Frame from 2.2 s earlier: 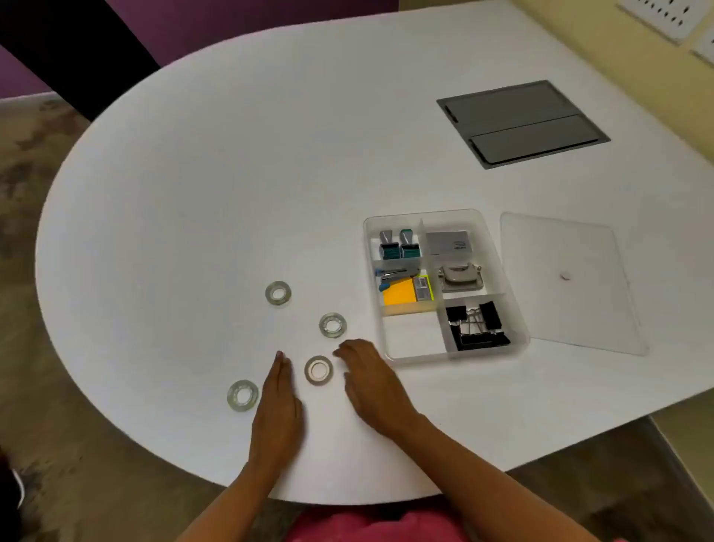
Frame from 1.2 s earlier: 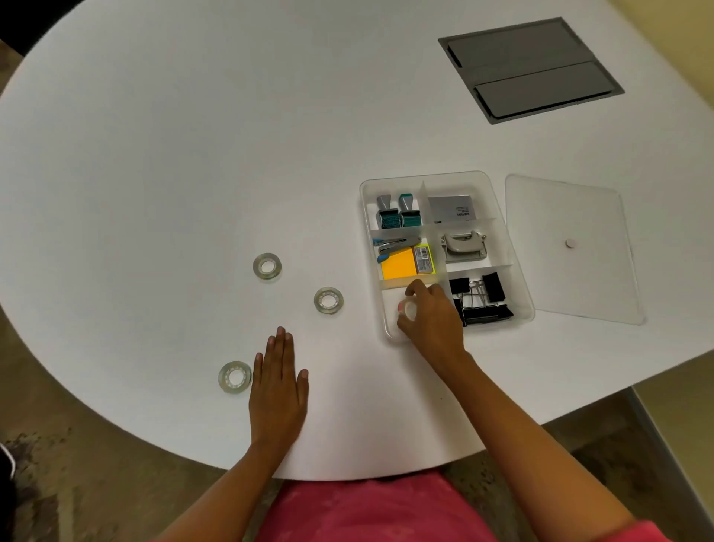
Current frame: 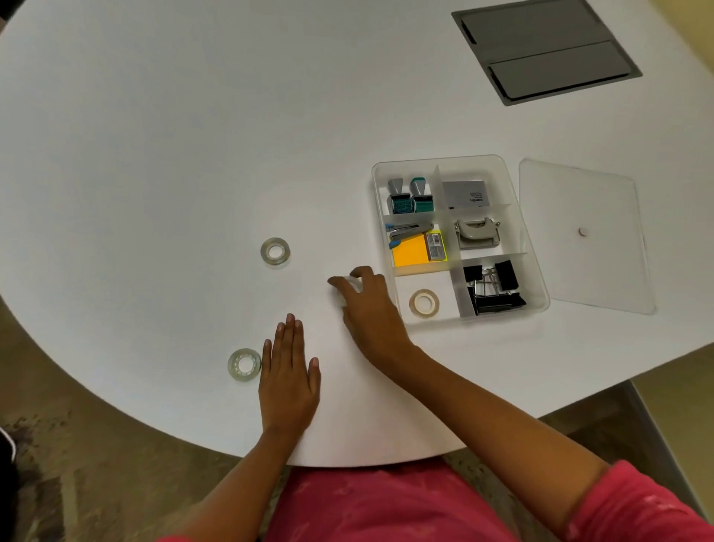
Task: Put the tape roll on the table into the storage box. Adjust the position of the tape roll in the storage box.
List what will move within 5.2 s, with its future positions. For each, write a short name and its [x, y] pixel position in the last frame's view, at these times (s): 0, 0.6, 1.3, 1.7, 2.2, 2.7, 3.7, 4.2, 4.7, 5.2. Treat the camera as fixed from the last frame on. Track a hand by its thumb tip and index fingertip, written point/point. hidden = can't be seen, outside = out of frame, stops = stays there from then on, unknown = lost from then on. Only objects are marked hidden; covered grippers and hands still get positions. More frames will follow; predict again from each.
clear tape roll: [353, 286] [419, 300] [427, 302] stops
clear tape roll: [276, 250] [276, 250] [276, 250] [284, 262] [412, 292] stops
clear tape roll: [244, 364] [244, 364] [244, 364] [244, 364] [244, 364] [244, 364] [283, 340] [436, 290] [448, 286] [448, 286]
left hand: [309, 360]/[293, 325] [308, 360]/[293, 324] [309, 359]/[293, 324] [308, 360]/[293, 325] [309, 361]/[294, 325] [309, 360]/[294, 324] [297, 349]/[294, 318] [441, 304]/[439, 272] [413, 284]/[410, 261] [347, 319]/[331, 289]
right hand: [346, 306]/[335, 275] [424, 307]/[425, 280] [294, 262]/[259, 236] [292, 273]/[270, 259] [395, 299]/[404, 273] [413, 297]/[408, 283] [415, 378]/[416, 343] [433, 370]/[434, 339] [435, 367]/[436, 339] [470, 319]/[460, 306]

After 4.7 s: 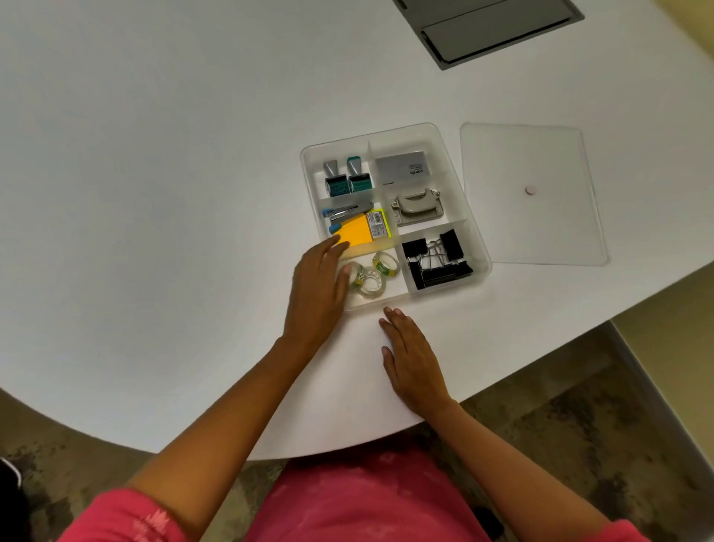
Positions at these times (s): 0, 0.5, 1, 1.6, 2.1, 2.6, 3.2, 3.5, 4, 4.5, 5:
clear tape roll: [354, 275] [354, 275] [354, 275] [354, 275] [354, 275] [351, 278] [385, 261] stops
left hand: [345, 266]/[343, 244] [294, 310]/[275, 282] [290, 312]/[275, 280] [286, 313]/[274, 281] stops
right hand: [386, 346]/[384, 318] [404, 294]/[392, 282] [391, 272]/[398, 268] [399, 267]/[400, 260] [372, 274]/[374, 277] [364, 285]/[353, 280] [394, 281]/[394, 265] [392, 278]/[390, 270] [388, 272]/[389, 264] [375, 278]/[382, 270] [366, 276]/[379, 268]

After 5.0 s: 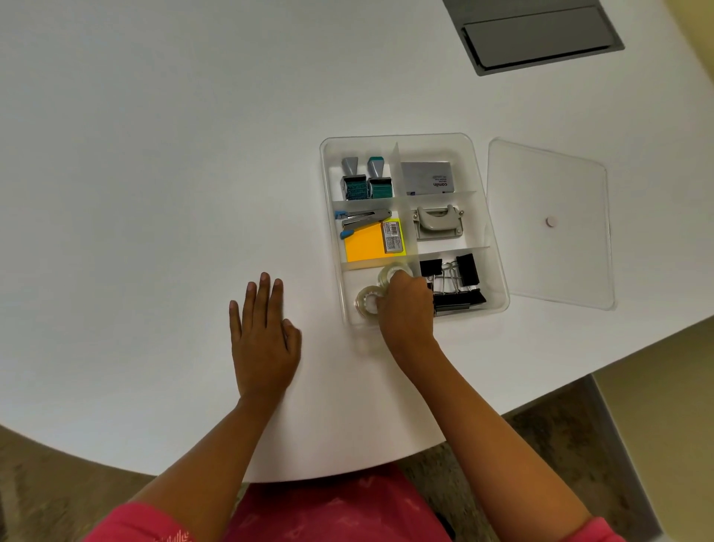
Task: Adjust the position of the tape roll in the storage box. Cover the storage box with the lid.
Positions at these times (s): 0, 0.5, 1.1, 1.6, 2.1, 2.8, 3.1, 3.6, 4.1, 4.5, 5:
clear tape roll: [370, 302] [359, 283] stops
clear compartment storage box: [413, 229] [413, 229] [413, 229] [413, 229] [413, 229] [413, 229] [413, 229] [415, 234] [415, 235] [422, 241] [422, 241]
clear plastic lid with red dot: [550, 222] [550, 222] [550, 222] [550, 222] [550, 222] [550, 222] [550, 222] [550, 222] [550, 222] [556, 220] [519, 166]
left hand: [280, 323]/[271, 284] [280, 322]/[272, 284] [280, 321]/[272, 285] [280, 322]/[272, 285] [279, 322]/[272, 284] [281, 322]/[273, 284] [281, 321]/[274, 285] [332, 272]/[331, 293] [333, 273]/[324, 284] [333, 270]/[329, 284] [334, 273]/[326, 275]
right hand: [377, 293]/[391, 286] [373, 275]/[385, 260] [362, 307]/[368, 291] [396, 293]/[411, 277] [392, 293]/[395, 293] [413, 276]/[421, 269] [511, 259]/[515, 250] [497, 263]/[504, 268] [499, 270]/[494, 270] [534, 267]/[529, 268] [556, 285]/[558, 301]

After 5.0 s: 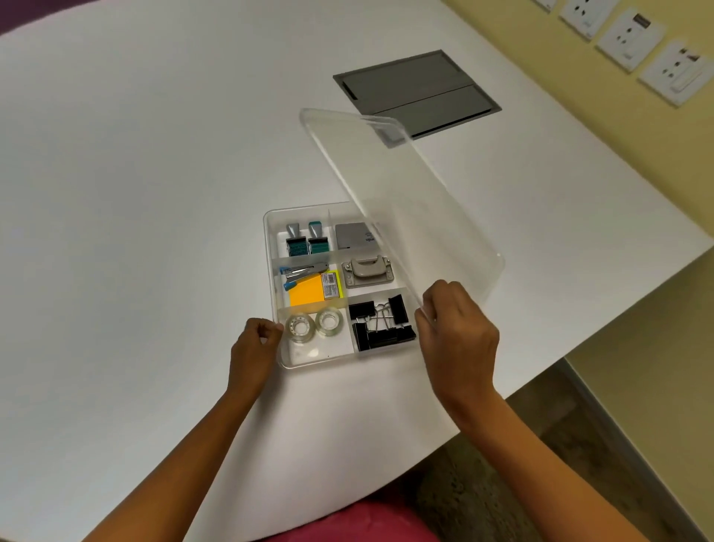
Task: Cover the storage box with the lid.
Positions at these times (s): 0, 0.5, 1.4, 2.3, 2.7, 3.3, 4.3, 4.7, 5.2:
clear plastic lid with red dot: [404, 212] [354, 199] [342, 271] [344, 275] [343, 276] [343, 277] [347, 289] stops
left hand: [278, 325]/[273, 328] [273, 292]/[283, 291] [293, 350]/[265, 344] [286, 352]/[275, 352] [287, 351]/[280, 358] [284, 360]/[285, 363] [263, 221]/[266, 234] [270, 204]/[268, 219] [276, 212]/[267, 223]
right hand: [429, 296]/[432, 308] [423, 249]/[450, 285] [423, 298]/[437, 301] [425, 333]/[424, 337] [424, 336]/[423, 339] [425, 333]/[421, 336] [375, 201]/[384, 207] stops

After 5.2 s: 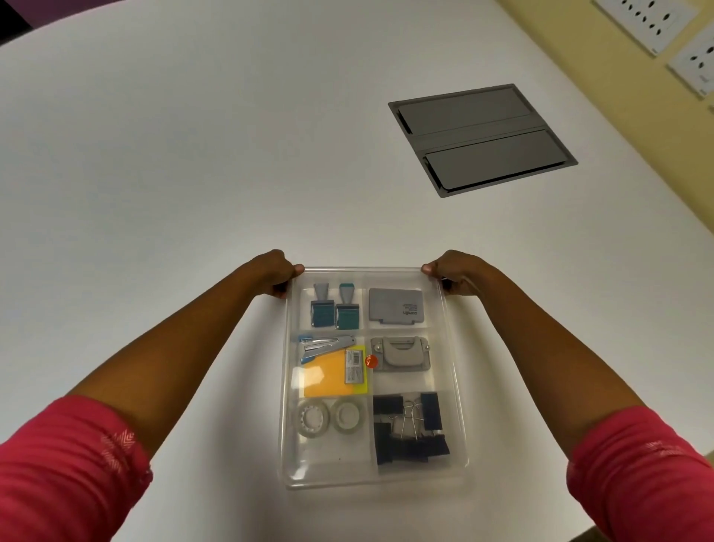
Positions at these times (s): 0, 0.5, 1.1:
left hand: [303, 267]/[291, 275] [329, 331]/[295, 290] [316, 323]/[292, 290]
right hand: [421, 269]/[423, 275] [416, 307]/[440, 274] [417, 310]/[445, 279]

